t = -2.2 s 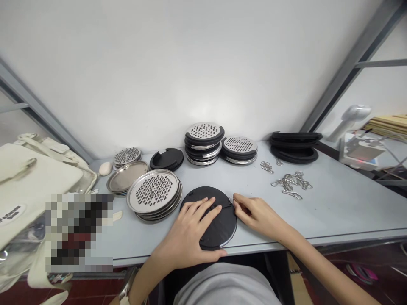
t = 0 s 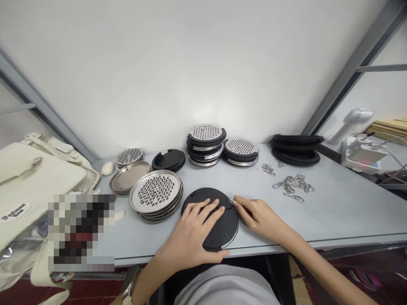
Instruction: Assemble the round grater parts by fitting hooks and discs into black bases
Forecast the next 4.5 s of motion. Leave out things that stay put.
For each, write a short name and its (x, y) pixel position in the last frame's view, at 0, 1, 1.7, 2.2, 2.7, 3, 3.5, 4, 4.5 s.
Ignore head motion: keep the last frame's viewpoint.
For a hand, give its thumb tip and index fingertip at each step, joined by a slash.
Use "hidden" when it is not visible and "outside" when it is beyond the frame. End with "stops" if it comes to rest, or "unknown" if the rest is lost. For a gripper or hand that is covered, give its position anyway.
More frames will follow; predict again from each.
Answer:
left hand: (226, 254)/(226, 209) (224, 252)/(226, 209) (226, 249)/(226, 208) (228, 249)/(225, 208) (226, 247)/(226, 208) (222, 245)/(224, 207) (220, 246)/(223, 206) (222, 248)/(224, 207) (223, 248)/(225, 206)

